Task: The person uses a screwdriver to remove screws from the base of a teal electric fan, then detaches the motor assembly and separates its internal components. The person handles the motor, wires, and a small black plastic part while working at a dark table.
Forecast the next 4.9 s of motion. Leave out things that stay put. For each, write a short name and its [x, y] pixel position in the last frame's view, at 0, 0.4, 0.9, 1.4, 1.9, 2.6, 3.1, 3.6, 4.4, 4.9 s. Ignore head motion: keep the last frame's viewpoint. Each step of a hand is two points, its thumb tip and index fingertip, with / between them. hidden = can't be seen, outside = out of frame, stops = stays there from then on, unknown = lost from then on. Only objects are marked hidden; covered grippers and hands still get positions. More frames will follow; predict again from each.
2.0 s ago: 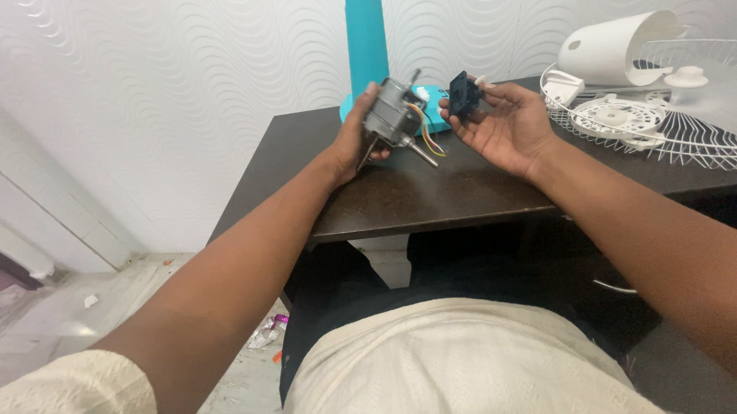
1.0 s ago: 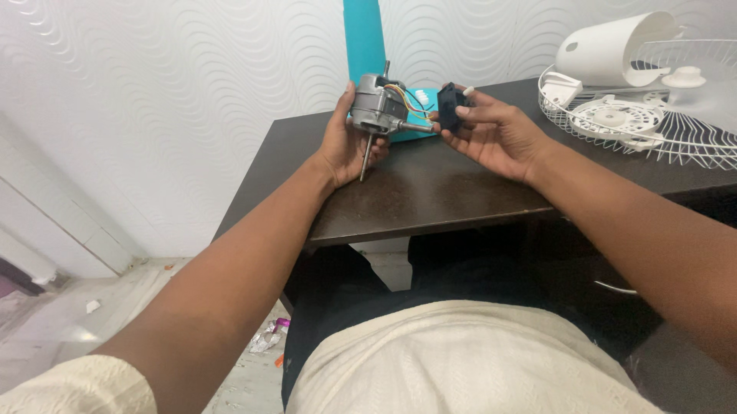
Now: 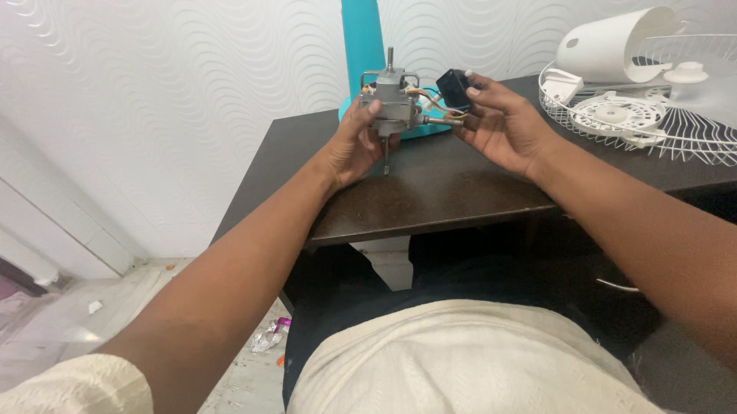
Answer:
grey metal fan motor with wires: [390, 106] [395, 105] [396, 112] [397, 111] [396, 115] [393, 112] [393, 113] [394, 112] [387, 123] [414, 107]
black plastic gearbox with white knob: [454, 89] [467, 75] [423, 63] [423, 52] [406, 69] [395, 69] [397, 70] [393, 75] [376, 74] [411, 60]
left hand: [377, 104]/[385, 87] [397, 126]/[388, 80] [399, 134]/[391, 90] [397, 132]/[387, 86] [397, 133]/[388, 88] [392, 128]/[384, 86] [392, 130]/[386, 85] [383, 131]/[393, 86] [351, 121]/[401, 105] [376, 95]/[411, 103]
right hand: [470, 96]/[460, 77] [474, 77]/[466, 51] [424, 77]/[426, 40] [429, 59]/[431, 33] [403, 97]/[405, 46] [406, 86]/[402, 46] [423, 48]/[431, 40] [408, 63]/[385, 52] [390, 149]/[389, 85] [408, 127]/[422, 76]

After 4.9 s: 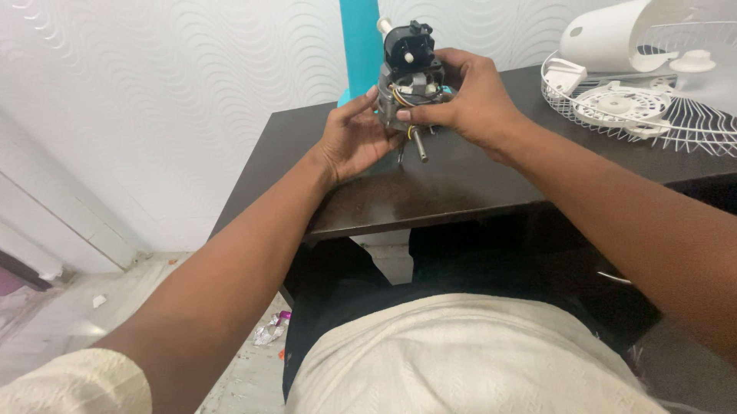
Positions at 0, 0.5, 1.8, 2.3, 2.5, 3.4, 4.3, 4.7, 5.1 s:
grey metal fan motor with wires: [411, 98] [418, 106] [421, 98] [411, 78] [407, 78] [395, 84] stops
black plastic gearbox with white knob: [408, 48] [404, 64] [413, 59] [400, 41] [397, 36] [377, 46] stops
white plastic ring nut: [616, 102] [616, 102] [616, 102] [616, 102] [616, 102] [616, 102] [616, 102] [614, 97] [618, 67]
left hand: [372, 85]/[408, 93] [428, 84]/[402, 37] [448, 138]/[408, 31] [435, 120]/[396, 18] [428, 107]/[380, 34] [414, 103]/[359, 47] stops
right hand: [405, 118]/[419, 65] [417, 129]/[418, 53] [424, 125]/[423, 53] [417, 103]/[419, 51] [423, 95]/[400, 64] [630, 119]/[616, 68] [619, 131]/[602, 89] [622, 109]/[615, 86] [621, 82]/[621, 60]

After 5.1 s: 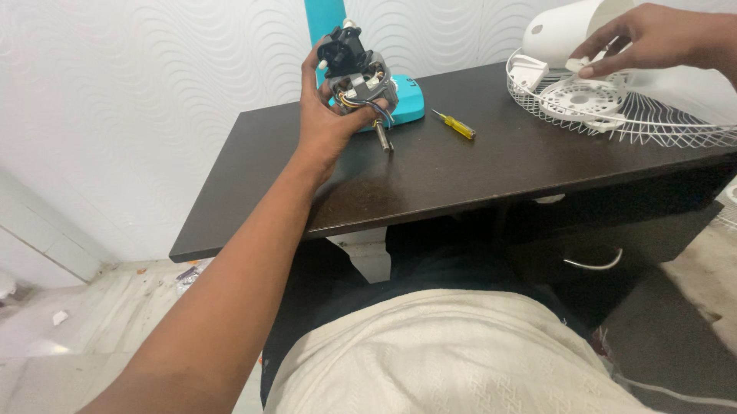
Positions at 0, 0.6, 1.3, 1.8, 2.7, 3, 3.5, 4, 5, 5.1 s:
grey metal fan motor with wires: [362, 89] [362, 88] [362, 88] [362, 88] [362, 88] [363, 88] [372, 94] [376, 94] [384, 99] [386, 101]
black plastic gearbox with white knob: [344, 51] [345, 52] [345, 52] [345, 52] [347, 52] [347, 51] [357, 58] [365, 58] [379, 62] [382, 63]
white plastic ring nut: [582, 66] [576, 89] [569, 93] stops
left hand: [385, 109]/[326, 44] [386, 109]/[326, 41] [387, 110]/[326, 43] [387, 110]/[325, 42] [388, 111]/[325, 38] [388, 111]/[324, 39] [398, 121]/[334, 32] [402, 126]/[339, 28] [414, 129]/[346, 26] [418, 132]/[350, 27]
right hand: [585, 79]/[585, 58] [592, 99]/[584, 76] [620, 86]/[622, 70] [608, 93]/[608, 85] [597, 95]/[609, 84] [591, 97]/[604, 87] [506, 35]/[498, 32] [374, 65]/[381, 25] [396, 56]/[389, 36] [400, 56]/[390, 38]

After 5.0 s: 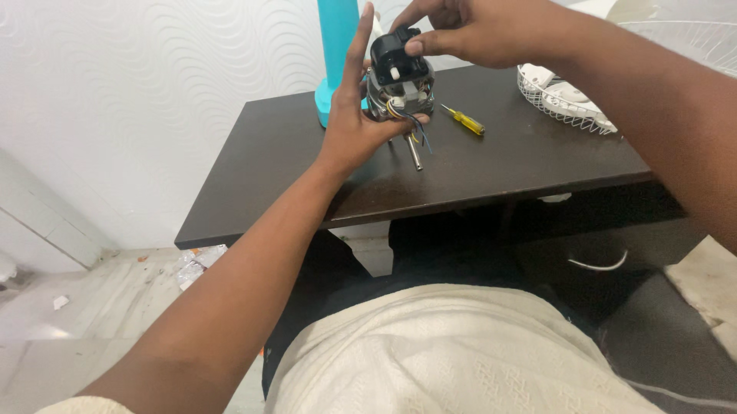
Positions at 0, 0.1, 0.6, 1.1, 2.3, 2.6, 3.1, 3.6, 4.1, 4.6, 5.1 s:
grey metal fan motor with wires: [401, 94] [403, 96] [407, 96] [404, 95] [391, 85] [385, 90] [403, 85] [407, 104] [403, 111] stops
black plastic gearbox with white knob: [396, 55] [399, 57] [404, 58] [403, 57] [378, 45] [366, 50] [391, 37] [384, 80] [385, 91] stops
small metal screw: hidden hidden hidden hidden [462, 115] [450, 96] hidden hidden hidden hidden hidden
left hand: [430, 126]/[366, 16] [434, 129]/[370, 18] [437, 130]/[383, 25] [432, 126]/[391, 33] [414, 109]/[340, 19] [397, 109]/[330, 22] [394, 104]/[376, 22] [406, 145]/[379, 16] [411, 142]/[361, 22] [417, 137]/[352, 23] [415, 140]/[351, 24]
right hand: [414, 50]/[407, 29] [418, 50]/[408, 31] [423, 52]/[412, 27] [421, 51]/[410, 25] [468, 116]/[450, 112] [457, 96]/[445, 93] [409, 132]/[412, 130] [418, 147]/[422, 140] [452, 105]/[436, 81] [434, 119]/[423, 98] [437, 117]/[423, 95]

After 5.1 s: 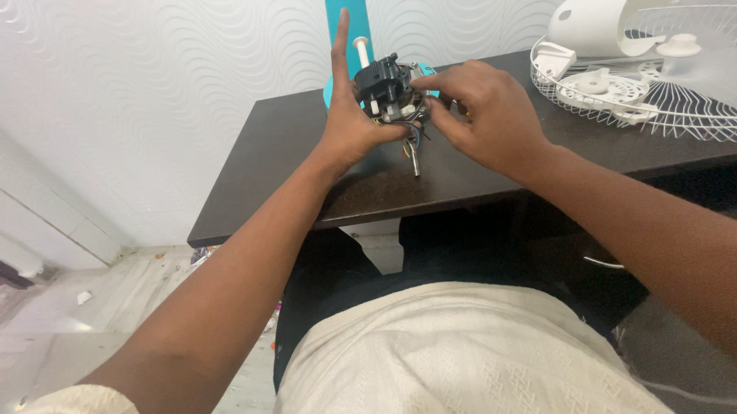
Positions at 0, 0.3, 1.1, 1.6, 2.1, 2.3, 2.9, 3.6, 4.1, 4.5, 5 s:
small metal screw: hidden hidden [440, 65] [425, 71] [420, 85] [419, 85] [414, 83] [414, 84] [413, 86] [413, 84] hidden
left hand: [412, 130]/[344, 16] [414, 127]/[344, 13] [422, 126]/[349, 18] stops
right hand: [432, 105]/[417, 84] [432, 104]/[421, 82] [447, 63]/[444, 61] [432, 80]/[434, 65] [427, 87]/[428, 74] [428, 87]/[430, 72] [423, 85]/[423, 72] [421, 87]/[425, 74] [419, 92]/[422, 75] [418, 88]/[423, 77] [468, 118]/[482, 111]

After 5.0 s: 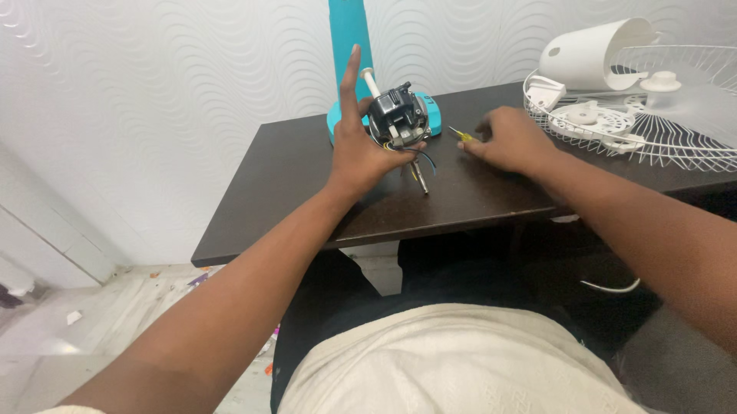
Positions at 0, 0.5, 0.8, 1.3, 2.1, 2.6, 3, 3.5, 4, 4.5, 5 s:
yellow screwdriver: [469, 139] [473, 57] [463, 66] [452, 77] [444, 85] [444, 77] [446, 73] [436, 84] [439, 77] [437, 79] [426, 94]
left hand: [424, 148]/[354, 51] [422, 146]/[351, 52] [423, 147]/[351, 51] [424, 146]/[353, 51] [423, 150]/[374, 55] stops
right hand: [466, 145]/[480, 138] [477, 56]/[483, 49] [461, 59]/[466, 53] [449, 74]/[455, 62] [438, 100]/[444, 71] [438, 92]/[457, 69] [436, 89]/[456, 70] [434, 84]/[460, 64] [435, 99]/[438, 58] [435, 97]/[447, 71] [433, 93]/[460, 72]

